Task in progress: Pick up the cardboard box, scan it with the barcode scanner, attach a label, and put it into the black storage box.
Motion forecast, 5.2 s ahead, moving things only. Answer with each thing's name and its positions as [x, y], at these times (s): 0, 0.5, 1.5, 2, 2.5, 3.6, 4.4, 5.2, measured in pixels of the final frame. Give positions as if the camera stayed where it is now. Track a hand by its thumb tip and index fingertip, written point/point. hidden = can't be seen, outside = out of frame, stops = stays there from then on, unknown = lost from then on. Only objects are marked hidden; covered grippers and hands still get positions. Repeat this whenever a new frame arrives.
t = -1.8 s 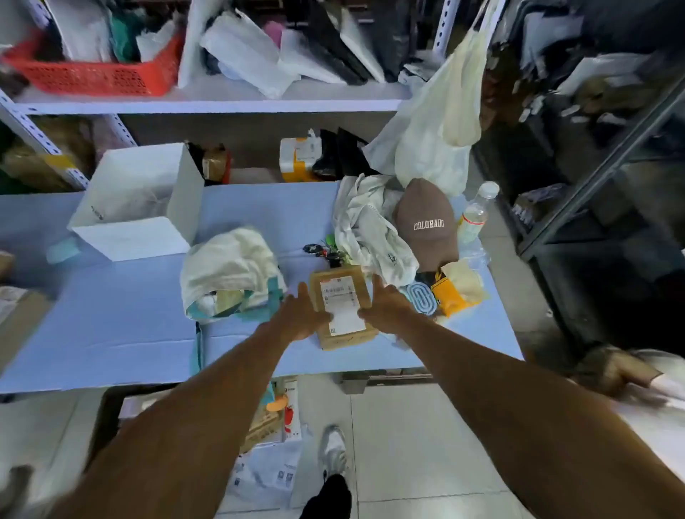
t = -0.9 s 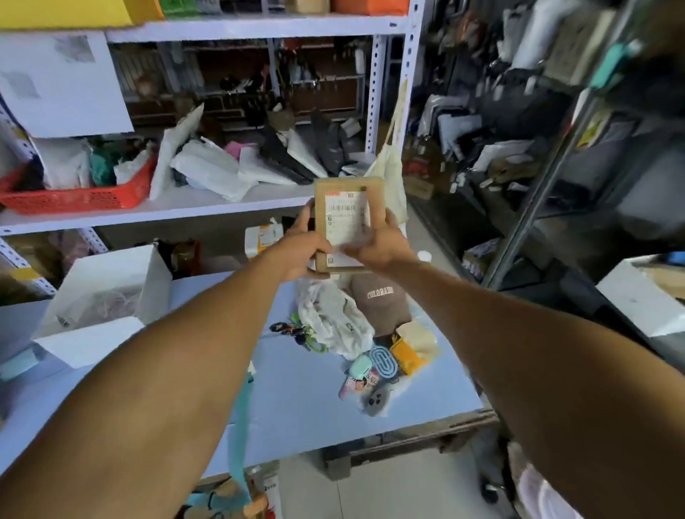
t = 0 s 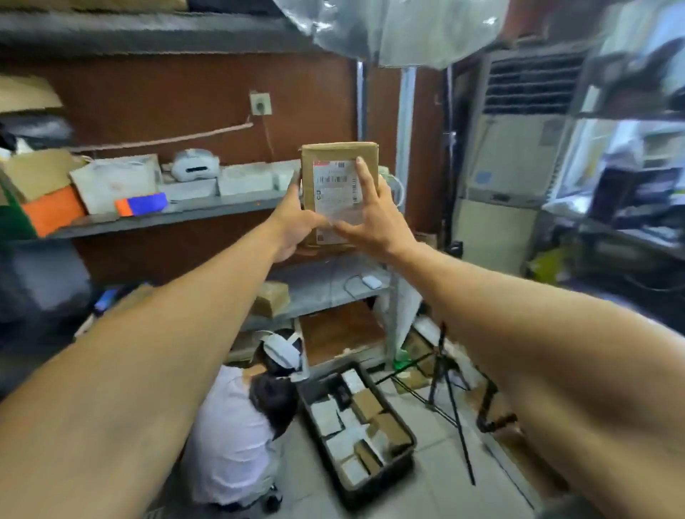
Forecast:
small brown cardboard box: [339, 195] outside hidden hidden hidden hidden hidden hidden
left hand: [335, 229]/[311, 177] outside unknown
right hand: [324, 222]/[359, 156] outside unknown

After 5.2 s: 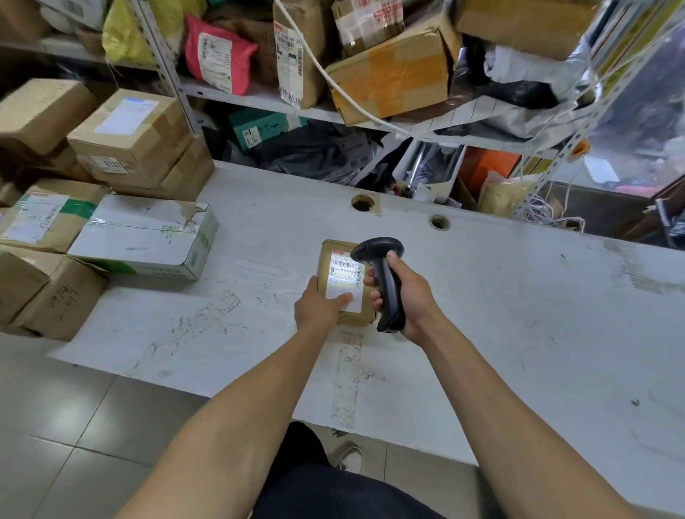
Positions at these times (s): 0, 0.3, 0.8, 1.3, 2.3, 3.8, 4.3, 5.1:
black barcode scanner: [384, 278] [387, 274] [411, 277] [444, 285] stops
roll of white printed labels: [398, 314] [398, 314] [398, 314] [398, 314] [403, 329] [421, 332] [428, 337] [430, 336]
left hand: [348, 290]/[327, 282] [348, 289]/[328, 282] [345, 286]/[328, 279] [341, 286]/[319, 277] [411, 326]/[401, 310] [422, 312]/[418, 317] [416, 308]/[421, 311] [423, 296]/[425, 300]
right hand: [387, 254]/[365, 274] [390, 247]/[368, 269] [396, 268]/[401, 276] [439, 303]/[447, 287] [421, 321]/[414, 324] [422, 328]/[430, 295] [437, 311]/[432, 299] [433, 297]/[435, 299]

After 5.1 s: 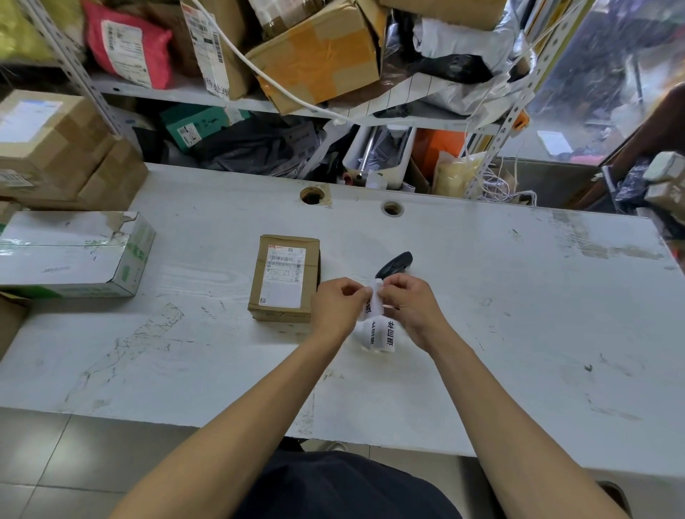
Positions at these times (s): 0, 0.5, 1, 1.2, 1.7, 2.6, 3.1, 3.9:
roll of white printed labels: [378, 331] [377, 337] [374, 338] [376, 337] [374, 340] [367, 346] stops
white printed label sticker: [371, 302] [365, 303] [360, 305] [359, 303] [350, 299] [301, 300] [299, 323] [275, 292]
left hand: [368, 289]/[371, 293] [368, 293]/[367, 295] [358, 293]/[357, 295] [354, 295]/[357, 296] [338, 291]/[339, 292] [320, 288]/[322, 257] [270, 300]/[281, 281] [261, 292]/[260, 292]
right hand: [378, 290]/[379, 291] [369, 294]/[364, 299] [362, 294]/[358, 304] [363, 294]/[360, 304] [360, 310]/[361, 316] [311, 286]/[300, 294] [300, 305]/[307, 308] [281, 295]/[283, 295]

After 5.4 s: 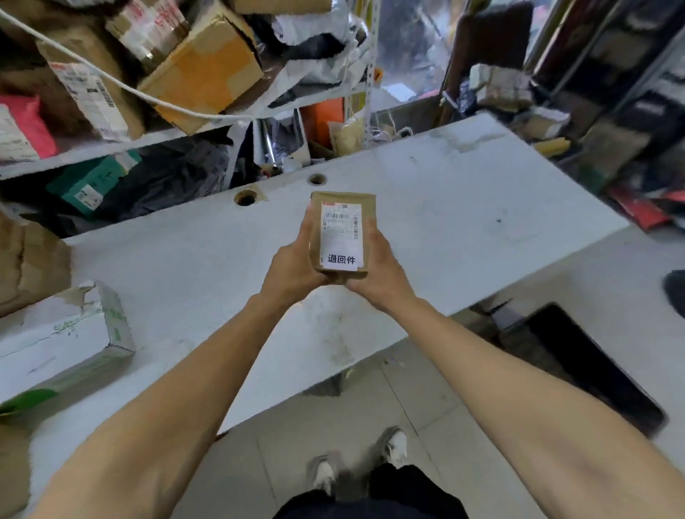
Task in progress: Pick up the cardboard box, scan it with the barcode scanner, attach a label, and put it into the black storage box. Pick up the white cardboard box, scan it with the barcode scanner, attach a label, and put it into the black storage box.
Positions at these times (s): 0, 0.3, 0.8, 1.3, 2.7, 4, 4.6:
small brown cardboard box: [342, 235] [537, 263] outside outside [617, 392] hidden hidden
white printed label sticker: [341, 259] [527, 288] outside outside [610, 398] hidden hidden
left hand: [352, 273]/[313, 202] [531, 310]/[523, 223] outside outside [592, 396]/[615, 370] [342, 319]/[293, 263] [86, 392]/outside
right hand: [343, 278]/[362, 214] [509, 304]/[574, 245] outside outside [610, 407]/[642, 393] [367, 292]/[342, 249] [120, 349]/[96, 300]

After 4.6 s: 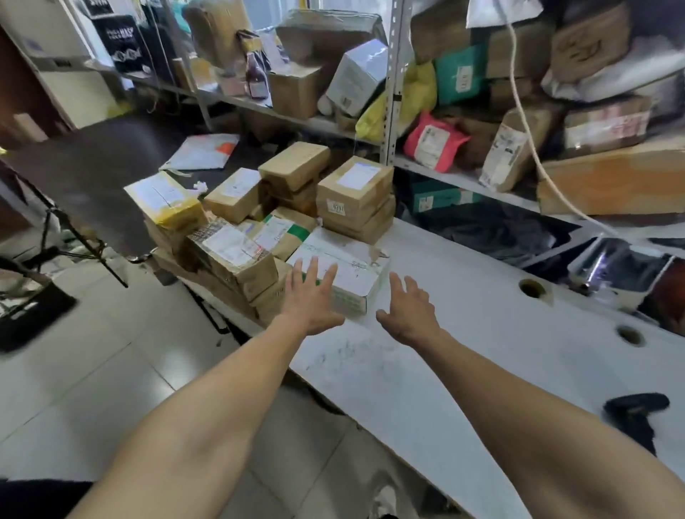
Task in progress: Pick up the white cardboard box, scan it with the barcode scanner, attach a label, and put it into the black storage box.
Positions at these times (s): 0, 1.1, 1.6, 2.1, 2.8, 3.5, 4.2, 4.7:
black barcode scanner: [636, 418] [636, 418] [636, 418] [630, 406] [622, 388] [560, 327] [600, 356] [601, 372]
white cardboard box with green tape: [338, 270] [369, 278] [484, 306] [476, 307] [510, 341] [520, 342] [497, 331] [478, 324]
left hand: [344, 313]/[333, 259] [399, 319]/[390, 275] [472, 326]/[435, 301] [500, 366]/[478, 301] [466, 352]/[498, 323] [465, 352]/[507, 329] [439, 340]/[475, 320] [427, 350]/[452, 313]
right hand: [378, 310]/[394, 272] [389, 300]/[412, 261] [489, 343]/[528, 339] [605, 392]/[636, 380] [605, 377]/[652, 356] [557, 309]/[551, 309] [584, 352]/[615, 328] [612, 398]/[609, 375]

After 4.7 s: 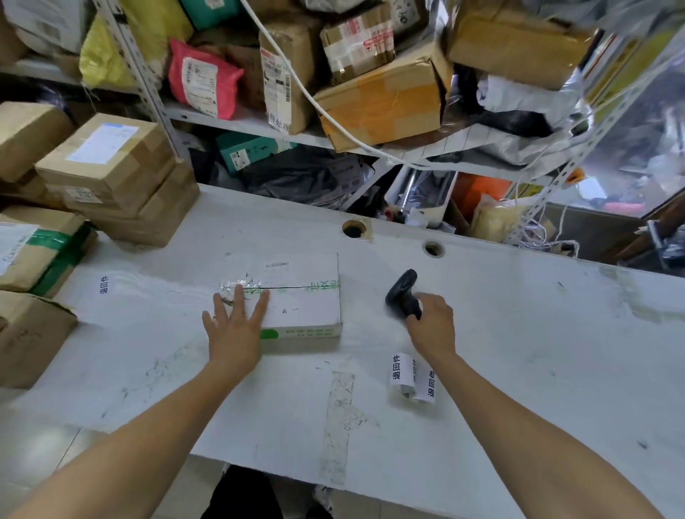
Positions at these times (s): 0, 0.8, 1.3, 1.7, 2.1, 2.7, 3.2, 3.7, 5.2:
white printed label sticker: hidden [367, 372] [349, 362] [333, 356] [329, 338] [324, 341] [326, 339] [297, 334] [303, 327]
left hand: [245, 338]/[262, 288] [365, 350]/[371, 361] [334, 350]/[342, 361] [319, 345]/[321, 340] [327, 343]/[326, 332] [323, 337]/[329, 331] [323, 339]/[321, 342] [291, 318]/[289, 326] [296, 320]/[289, 304]
right hand: [415, 320]/[413, 298] [357, 334]/[371, 356] [346, 333]/[357, 352] [335, 358]/[328, 336] [335, 344]/[338, 324] [328, 347]/[322, 324] [328, 348]/[330, 337] [369, 352]/[362, 348] [301, 316]/[296, 320]

